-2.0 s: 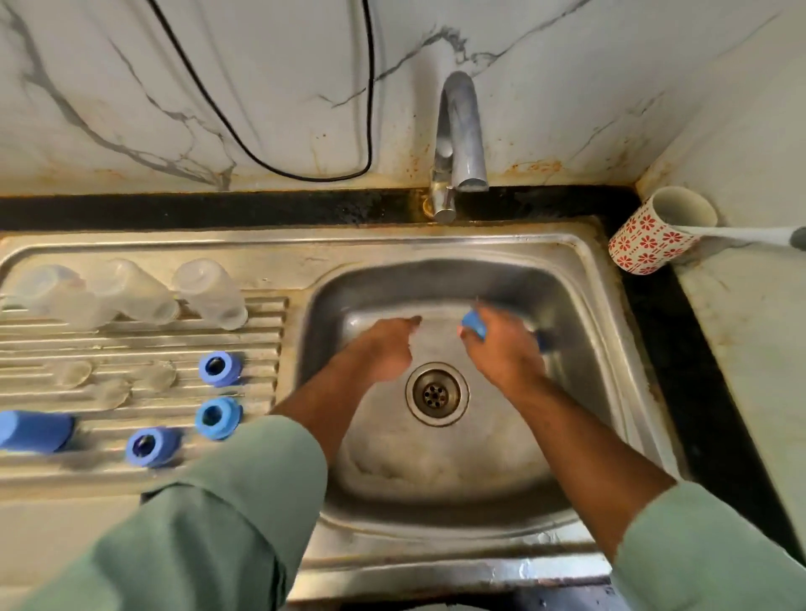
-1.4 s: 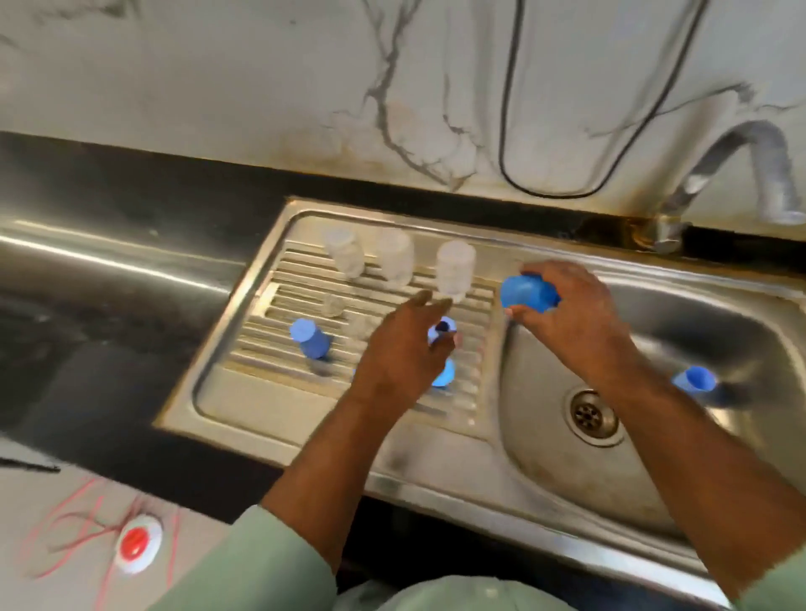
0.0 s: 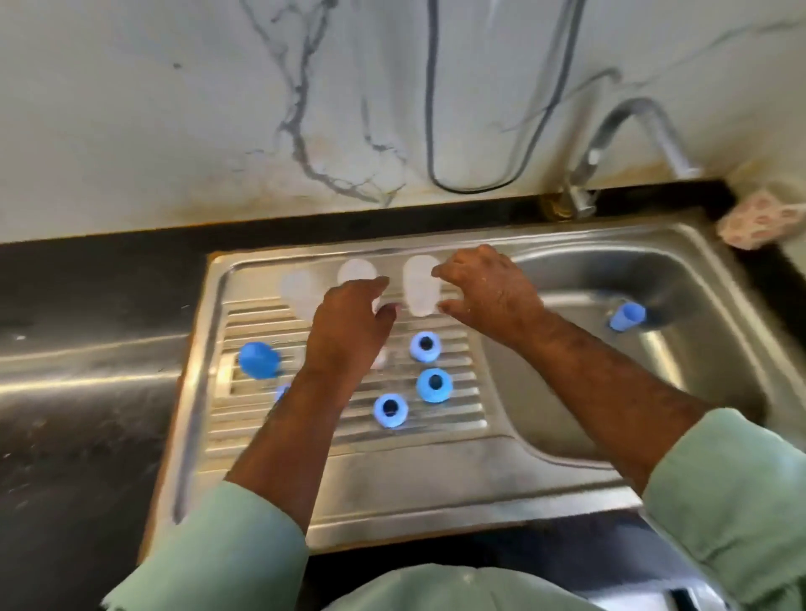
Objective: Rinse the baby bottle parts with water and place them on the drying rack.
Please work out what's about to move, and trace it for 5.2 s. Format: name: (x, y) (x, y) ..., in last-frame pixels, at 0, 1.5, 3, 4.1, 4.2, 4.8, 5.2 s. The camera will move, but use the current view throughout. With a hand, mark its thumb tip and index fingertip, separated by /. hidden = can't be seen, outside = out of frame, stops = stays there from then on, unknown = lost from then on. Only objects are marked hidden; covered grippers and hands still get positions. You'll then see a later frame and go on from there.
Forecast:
light blue bottle cap: (627, 316) (570, 335) (548, 302) (562, 291) (571, 290) (564, 301) (566, 307)
left hand: (391, 298)/(380, 271) (599, 200)/(591, 197) (588, 190)/(586, 192) (590, 190)/(590, 194) (589, 189)/(594, 194) (595, 193)/(588, 192) (594, 191)/(587, 192)
right hand: (437, 304)/(433, 265) (586, 308)/(589, 315) (556, 302)/(555, 290) (578, 263)/(564, 283) (592, 262)/(570, 283) (560, 309)/(566, 283) (569, 316)/(569, 289)

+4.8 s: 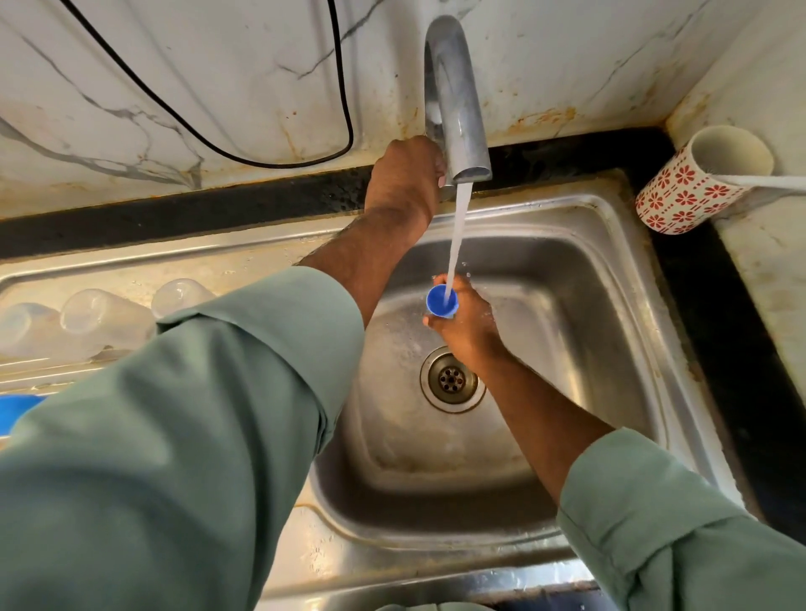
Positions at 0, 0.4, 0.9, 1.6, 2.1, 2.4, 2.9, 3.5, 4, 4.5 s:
light blue bottle cap: (442, 301) (443, 308) (441, 320) (454, 351) (509, 402) (506, 438) (85, 459) outside outside outside
left hand: (437, 169)/(433, 165) (435, 167)/(433, 165) (431, 168)/(431, 166) (445, 175)/(446, 171) (400, 349)/(407, 310) (362, 409)/(357, 371) (22, 570)/(17, 525) outside outside (115, 425)/(132, 388)
right hand: (423, 318)/(432, 283) (435, 326)/(437, 291) (433, 327)/(438, 298) (431, 351)/(447, 332) (489, 382)/(496, 355) (465, 422)/(469, 395) (92, 490)/(66, 438) outside outside (174, 426)/(185, 403)

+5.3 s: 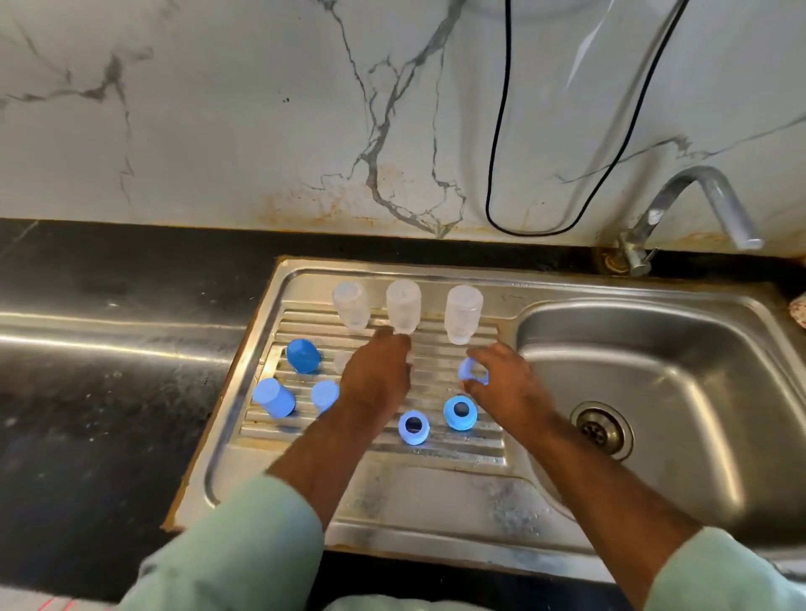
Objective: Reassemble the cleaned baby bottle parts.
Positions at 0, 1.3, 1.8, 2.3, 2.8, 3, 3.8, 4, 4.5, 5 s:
light blue screw ring: (472, 372) (336, 355) (369, 361) (342, 378) (337, 378) (348, 369) (343, 337) (345, 336) (363, 336) (477, 333)
clear bottle nipple: hidden (335, 356) (371, 362) (342, 377) (337, 379) (348, 370) (343, 336) (344, 336) (362, 337) (476, 334)
left hand: (401, 360)/(402, 349) (338, 351)/(307, 314) (349, 354)/(375, 363) (343, 372)/(342, 376) (345, 373)/(348, 372) (353, 360)/(361, 362) (337, 309)/(356, 324) (347, 333)/(353, 335) (360, 315)/(378, 329) (453, 311)/(453, 274)
right hand: (461, 376)/(462, 349) (346, 365)/(338, 330) (356, 358)/(356, 346) (323, 366)/(331, 357) (311, 376)/(322, 362) (327, 364)/(333, 354) (331, 328)/(328, 317) (330, 324)/(332, 314) (340, 333)/(362, 318) (468, 325)/(468, 317)

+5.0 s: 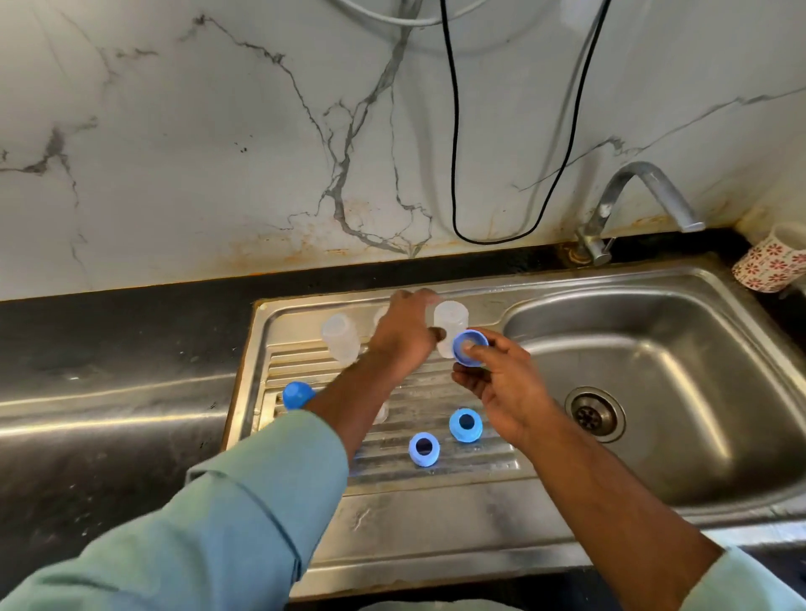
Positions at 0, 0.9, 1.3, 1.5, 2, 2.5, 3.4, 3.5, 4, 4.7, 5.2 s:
light blue bottle cap: (337, 443) (337, 443) (337, 443) (337, 443) (337, 443) (337, 443) (337, 443) (337, 443) (342, 447) (311, 315) (312, 314)
light blue screw ring: (471, 348) (388, 318) (356, 340) (346, 346) (380, 333) (379, 316) (343, 350) (310, 339) (278, 355) (311, 345) (319, 342)
clear bottle nipple: (471, 349) (414, 316) (384, 337) (375, 341) (402, 331) (404, 309) (361, 334) (323, 313) (282, 330) hidden hidden
clear baby bottle: (450, 325) (329, 359) (294, 348) (300, 360) (325, 343) (323, 332) (328, 372) (300, 369) (269, 389) (299, 376) (307, 371)
left hand: (444, 329)/(437, 293) (338, 346)/(299, 325) (260, 331)/(273, 346) (279, 339)/(297, 355) (323, 348)/(310, 317) (330, 343)/(309, 310) (352, 388)/(316, 340) (331, 378)/(281, 338) (307, 390)/(269, 363) (337, 384)/(300, 339) (344, 388)/(317, 329)
right hand: (462, 342)/(460, 334) (394, 338)/(392, 296) (364, 363)/(354, 324) (356, 368)/(340, 327) (383, 291)/(379, 332) (375, 341)/(366, 301) (323, 348)/(335, 335) (337, 317)/(344, 308) (343, 442)/(330, 420) (330, 297)/(320, 264) (317, 320)/(304, 262)

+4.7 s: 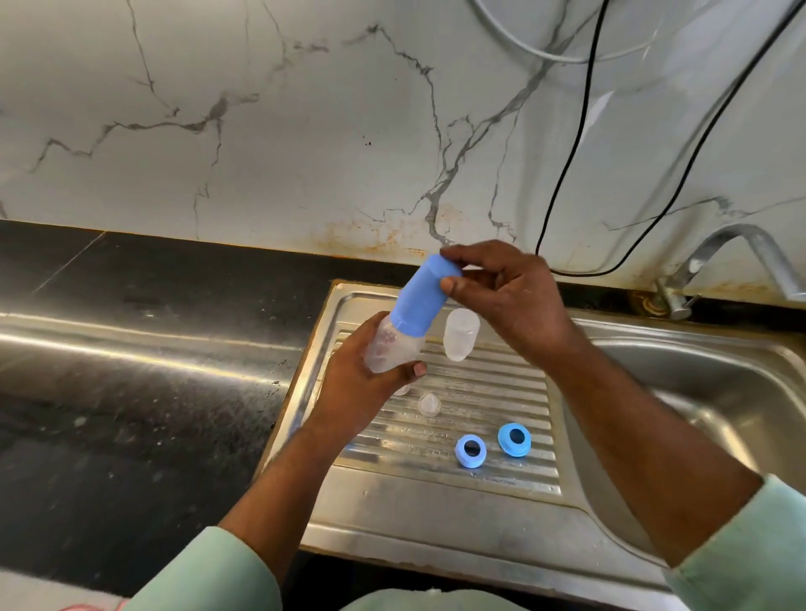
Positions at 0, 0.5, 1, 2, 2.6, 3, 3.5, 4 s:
light blue bottle cap: (426, 292) (433, 290) (398, 268) (275, 284) stops
light blue screw ring: (470, 450) (470, 450) (470, 450) (470, 450) (470, 450) (470, 450) (474, 422) (505, 380)
clear bottle nipple: (428, 404) (428, 404) (428, 404) (428, 404) (428, 404) (428, 399) (427, 391) (441, 380)
clear baby bottle: (392, 346) (405, 342) (395, 324) (289, 318) stops
left hand: (425, 361)/(399, 315) (439, 364)/(417, 308) (424, 338)/(398, 298) (301, 336)/(261, 297) (408, 384)/(413, 366) (443, 403)/(440, 386) (440, 392)/(433, 384) (451, 374)/(456, 390)
right hand: (447, 280)/(444, 250) (436, 296)/(436, 244) (373, 302)/(405, 230) (301, 320)/(312, 286) (469, 377)/(469, 359) (481, 455)/(472, 429) (474, 436)/(464, 400) (497, 397)/(503, 360)

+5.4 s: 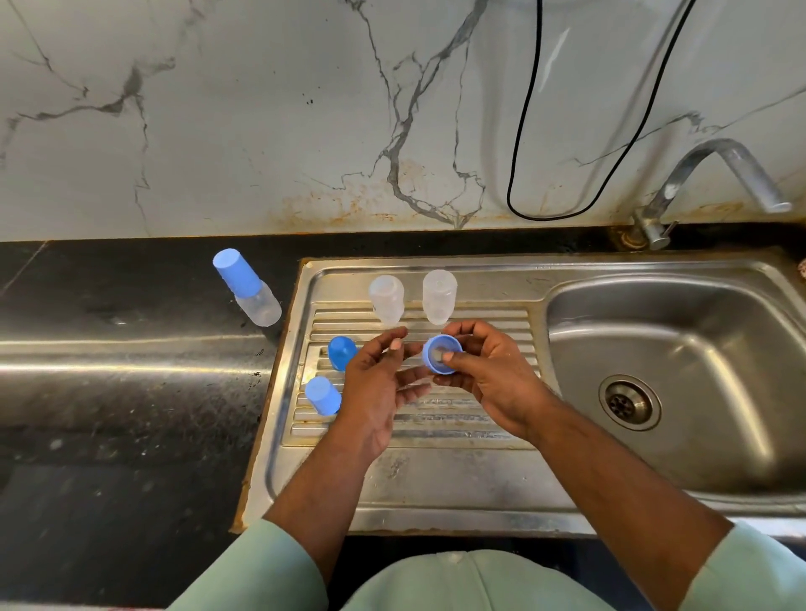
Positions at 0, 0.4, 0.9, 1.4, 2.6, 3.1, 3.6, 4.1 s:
light blue screw ring: (442, 354) (427, 357) (425, 366) (421, 341) (494, 321) (509, 301) (476, 316) (469, 330)
clear bottle nipple: (441, 355) (426, 357) (424, 367) (419, 342) (508, 301) (535, 302) (506, 308) (494, 328)
clear baby bottle: (438, 296) (438, 296) (438, 296) (438, 296) hidden (436, 313) (425, 336) (416, 342)
left hand: (403, 345)/(411, 334) (425, 357)/(442, 358) (418, 353)/(425, 355) (414, 346)/(441, 353) (461, 300)/(450, 268) (419, 283)/(412, 296) (414, 302)/(425, 337) (419, 351)/(403, 322)
right hand: (438, 354)/(437, 335) (423, 353)/(425, 335) (417, 353)/(420, 347) (411, 333)/(408, 313) (492, 306)/(504, 289) (503, 316)/(523, 285) (478, 343)/(474, 299) (461, 336)/(456, 323)

